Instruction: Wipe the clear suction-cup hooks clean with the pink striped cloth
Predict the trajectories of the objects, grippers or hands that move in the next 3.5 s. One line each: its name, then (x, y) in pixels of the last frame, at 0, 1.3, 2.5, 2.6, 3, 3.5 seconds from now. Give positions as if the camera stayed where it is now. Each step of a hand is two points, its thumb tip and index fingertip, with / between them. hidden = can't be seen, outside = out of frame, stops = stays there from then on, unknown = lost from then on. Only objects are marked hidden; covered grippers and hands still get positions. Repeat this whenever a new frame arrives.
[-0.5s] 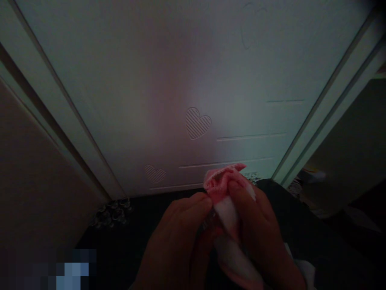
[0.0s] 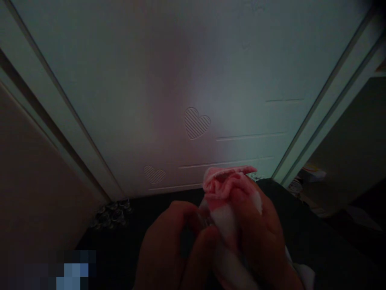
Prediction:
pink and white striped cloth: (227, 201) (239, 176) (227, 197) (229, 196) (236, 200) (242, 203)
small clear stemmed glass: (206, 217) (217, 203) (201, 209) (201, 207) (209, 207) (209, 205)
left hand: (206, 220)/(206, 227) (193, 212)/(195, 202) unknown
right hand: (227, 187)/(214, 196) (259, 167)/(231, 162) (215, 231)/(211, 217) (215, 231)/(212, 219) (219, 217)/(217, 213) (219, 212)/(224, 219)

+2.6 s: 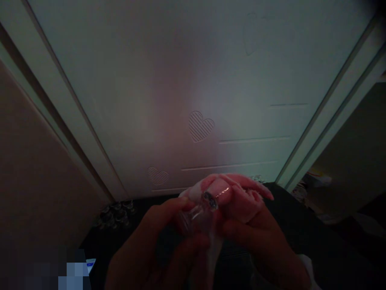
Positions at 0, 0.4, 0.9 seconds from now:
pink and white striped cloth: (232, 198) (239, 202) (245, 205)
small clear stemmed glass: (205, 209) (213, 208) (213, 207)
left hand: (193, 227)/(189, 209) (202, 228)/(200, 209) (203, 218)/(199, 202)
right hand: (218, 231)/(216, 220) (223, 218)/(221, 215) (223, 213)/(227, 221)

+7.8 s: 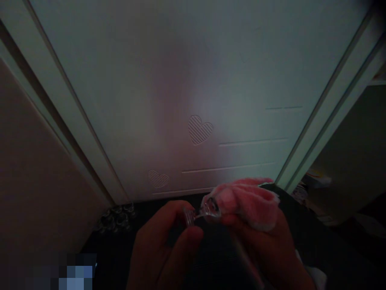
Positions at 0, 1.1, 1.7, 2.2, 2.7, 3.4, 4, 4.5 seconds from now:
pink and white striped cloth: (247, 205) (245, 205) (246, 202) (248, 201) (239, 206) (234, 209) (236, 212) (217, 187)
small clear stemmed glass: (208, 209) (208, 211) (213, 206) (218, 207) (201, 214) (199, 216) (196, 215) (187, 181)
left hand: (197, 219)/(197, 230) (195, 221)/(193, 227) (199, 227)/(190, 197) (205, 226)/(202, 205) (181, 223)/(186, 244) (179, 215)/(181, 251) (181, 213)/(178, 240) (179, 199)/(188, 213)
right hand: (217, 216)/(222, 217) (209, 222)/(217, 226) (218, 212)/(228, 226) (226, 201)/(228, 216) (205, 221)/(211, 225) (206, 231)/(205, 227) (210, 231)/(202, 226) (240, 178)/(213, 176)

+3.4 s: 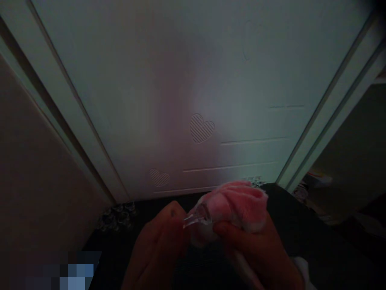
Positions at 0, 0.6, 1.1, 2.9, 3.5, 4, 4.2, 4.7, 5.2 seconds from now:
pink and white striped cloth: (235, 208) (237, 211) (218, 186) (212, 194) (209, 208) (206, 207) (209, 200) (216, 211) (221, 203)
small clear stemmed glass: (201, 215) (198, 214) (188, 180) (207, 197) (189, 198) (183, 195) (195, 201) (201, 210) (200, 200)
left hand: (181, 214)/(183, 250) (183, 212)/(180, 239) (180, 198)/(190, 212) (200, 210)/(204, 205) (182, 203)/(175, 205) (176, 205)/(174, 210) (194, 211)/(193, 218) (204, 217)/(199, 198) (214, 214)/(186, 180)
right hand: (207, 230)/(207, 226) (212, 230)/(203, 225) (242, 177)/(215, 176) (211, 183)/(201, 206) (207, 196)/(199, 194) (210, 187)/(197, 189) (210, 193)/(198, 192) (215, 201)/(210, 206) (218, 195)/(217, 199)

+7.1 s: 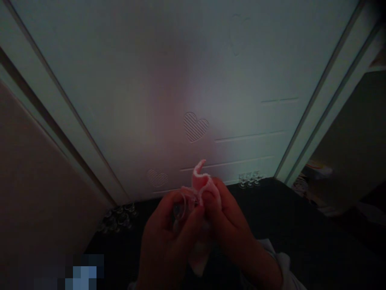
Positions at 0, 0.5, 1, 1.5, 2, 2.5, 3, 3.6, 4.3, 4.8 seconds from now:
pink and white striped cloth: (201, 197) (199, 185) (200, 183) (219, 189) (205, 187) (195, 221) (199, 225) (206, 194) (206, 198) (211, 194)
small clear stemmed glass: (186, 206) (201, 222) (204, 217) (194, 210) (177, 197) (174, 200) (181, 202) (182, 197) (178, 207) (195, 222)
left hand: (201, 204)/(201, 207) (209, 217)/(208, 209) (208, 212)/(208, 203) (206, 211)/(197, 200) (189, 197)/(181, 187) (190, 201)/(182, 189) (190, 206)/(185, 187) (176, 203)/(161, 187) (186, 208)/(168, 194) (198, 221)/(204, 203)
right hand: (200, 193)/(194, 201) (210, 183)/(203, 206) (209, 179)/(209, 200) (225, 165)/(221, 179) (222, 193)/(208, 195) (193, 205)/(188, 197) (196, 200)/(200, 214) (214, 176)/(204, 183) (200, 204)/(182, 193) (212, 192)/(192, 200)

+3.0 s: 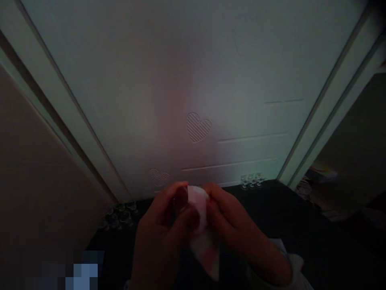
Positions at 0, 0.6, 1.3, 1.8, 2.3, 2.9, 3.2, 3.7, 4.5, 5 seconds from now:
pink and white striped cloth: (201, 226) (208, 195) (208, 198) (214, 195) (222, 194) (220, 208) (217, 215) (203, 223) (208, 205) (214, 204)
small clear stemmed glass: (183, 201) (184, 197) (180, 207) (198, 222) (199, 218) (201, 213) (195, 213) (182, 199) (181, 202) (204, 203)
left hand: (192, 206)/(187, 187) (179, 202)/(164, 186) (188, 208)/(171, 194) (200, 221)/(206, 204) (216, 231)/(231, 218) (206, 215)/(202, 202) (201, 212)/(188, 204) (184, 197)/(167, 182) (181, 194)/(168, 180) (208, 207)/(203, 193)
right hand: (199, 200)/(202, 215) (216, 176)/(207, 183) (202, 204)/(185, 193) (215, 192)/(194, 200) (216, 181)/(212, 207) (215, 189)/(206, 193) (213, 195)/(204, 196) (211, 174)/(195, 184) (220, 174)/(203, 177) (219, 175)/(203, 181)

